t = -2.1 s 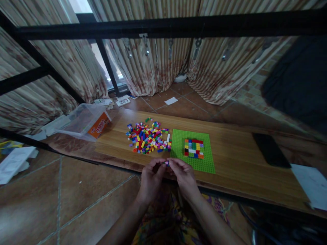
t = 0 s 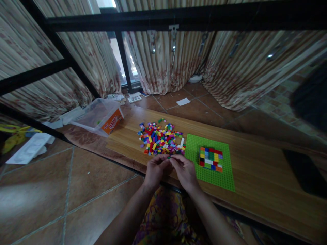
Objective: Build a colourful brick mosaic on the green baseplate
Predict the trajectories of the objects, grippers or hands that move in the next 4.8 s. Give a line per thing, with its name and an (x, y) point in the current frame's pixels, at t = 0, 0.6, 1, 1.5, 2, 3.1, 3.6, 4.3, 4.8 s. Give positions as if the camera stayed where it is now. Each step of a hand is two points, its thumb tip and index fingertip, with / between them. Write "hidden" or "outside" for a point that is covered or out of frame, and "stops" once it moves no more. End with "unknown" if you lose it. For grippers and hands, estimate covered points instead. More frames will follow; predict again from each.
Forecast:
small red brick: hidden hidden hidden (173, 143) (195, 166) (219, 167) (220, 166) (217, 165) (216, 165)
left hand: (171, 160)/(169, 157) (166, 156)/(171, 153) (164, 158)/(168, 154) (160, 153)/(161, 150) (198, 170)/(199, 167) (216, 168)/(216, 165) (219, 173)/(218, 170) (215, 171)/(216, 170) (206, 166)/(209, 168)
right hand: (171, 158)/(169, 157) (174, 151)/(171, 149) (167, 140)/(169, 137) (171, 146)/(171, 142) (198, 171)/(195, 164) (228, 169)/(227, 167) (225, 167)/(224, 164) (222, 163)/(222, 162) (218, 162)/(219, 162)

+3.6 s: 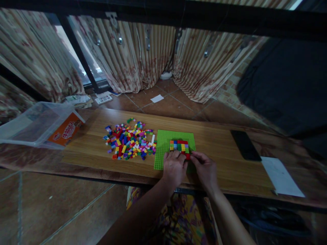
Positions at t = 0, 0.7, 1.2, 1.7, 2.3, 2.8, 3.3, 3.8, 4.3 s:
green baseplate with brick mosaic: (176, 150) (176, 150) (176, 150) (176, 150) (176, 152) (181, 151) (189, 153) (178, 154) (175, 154)
left hand: (187, 163)/(186, 160) (183, 161)/(185, 160) (175, 159)/(178, 160) (162, 166)/(165, 167) (131, 174)/(135, 172) (132, 171)/(135, 169) (134, 172)/(137, 170) (121, 163)/(122, 161) (93, 144)/(88, 138)
right hand: (191, 155)/(190, 153) (188, 153)/(189, 151) (185, 153)/(187, 152) (186, 151)/(188, 151) (183, 156)/(188, 149) (193, 151)/(193, 144) (194, 143)/(187, 140) (186, 143)/(180, 139) (177, 146)/(172, 140)

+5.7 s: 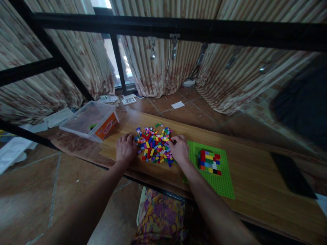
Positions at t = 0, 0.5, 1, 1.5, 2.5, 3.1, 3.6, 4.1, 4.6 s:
small green brick: hidden hidden hidden hidden (166, 140) (172, 177) (168, 184) (170, 171) (178, 174)
left hand: (134, 141)/(133, 136) (133, 141)/(133, 136) (134, 141)/(133, 136) (133, 141)/(133, 136) (132, 140)/(132, 136) (175, 181)/(174, 177) (169, 182)/(167, 185) (168, 171)/(168, 171) (180, 175)/(178, 177)
right hand: (168, 141)/(170, 141) (170, 143)/(169, 141) (174, 145)/(170, 144) (167, 129)/(167, 125) (165, 143)/(163, 136) (172, 184)/(168, 173) (173, 187)/(168, 174) (179, 165)/(178, 161) (181, 173)/(178, 175)

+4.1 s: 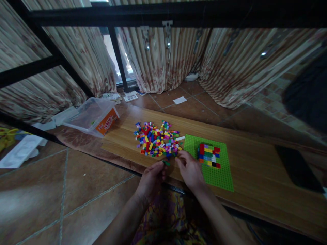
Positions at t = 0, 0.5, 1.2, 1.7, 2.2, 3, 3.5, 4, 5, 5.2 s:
small green brick: (167, 163) (175, 166) (218, 154) (213, 151) (215, 150) (213, 150) hidden hidden hidden hidden
small green brick: hidden hidden hidden hidden hidden hidden (179, 168) (185, 173) (226, 155) (217, 153)
left hand: (165, 163)/(166, 164) (177, 167)/(175, 169) (162, 156)/(162, 154) (164, 158)/(164, 156) (164, 158)/(164, 156) (164, 158)/(164, 156) (180, 168)/(181, 166) (186, 177)/(185, 169) (163, 158)/(163, 155) (163, 158)/(163, 155)
right hand: (177, 158)/(176, 155) (178, 165)/(176, 168) (221, 155)/(218, 154) (215, 150)/(212, 150) (218, 148)/(217, 149) (215, 149)/(215, 150) (192, 170)/(190, 167) (187, 177)/(185, 174) (226, 155)/(223, 155) (219, 152)/(217, 153)

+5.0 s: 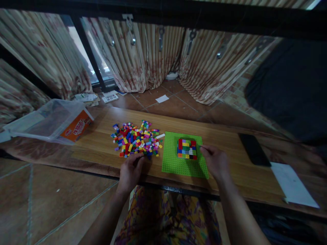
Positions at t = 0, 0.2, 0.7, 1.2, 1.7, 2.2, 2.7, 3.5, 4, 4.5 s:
small green brick: (200, 148) (193, 146) (192, 145) (192, 145) (192, 145) hidden hidden hidden hidden hidden
small green brick: hidden hidden hidden hidden hidden (153, 165) (173, 177) (192, 146) stops
left hand: (143, 158)/(144, 155) (143, 159)/(144, 156) (143, 159)/(144, 157) (143, 159)/(144, 157) (144, 159)/(144, 157) (154, 166)/(154, 160) (172, 172)/(173, 168) (126, 161)/(125, 158) (120, 158)/(119, 155) (118, 155)/(117, 152)
right hand: (201, 148)/(198, 148) (195, 146)/(194, 147) (193, 143)/(193, 147) (194, 144)/(193, 146) (193, 143)/(193, 146) (184, 160)/(181, 158) (176, 180)/(171, 176) (193, 148)/(192, 147) stops

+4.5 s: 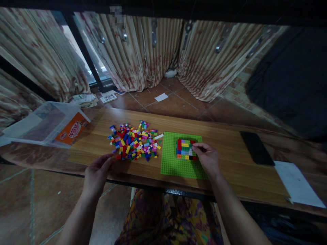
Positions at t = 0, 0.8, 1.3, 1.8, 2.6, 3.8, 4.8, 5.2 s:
left hand: (114, 159)/(114, 155) (116, 158)/(115, 155) (103, 150)/(101, 145) (106, 145)/(109, 141) stops
right hand: (192, 146)/(192, 146) (194, 145)/(195, 145) (203, 149)/(203, 149) (172, 164)/(169, 162) (150, 158)/(147, 157) (147, 162)/(147, 163) (194, 147)/(193, 144) (196, 146)/(194, 144)

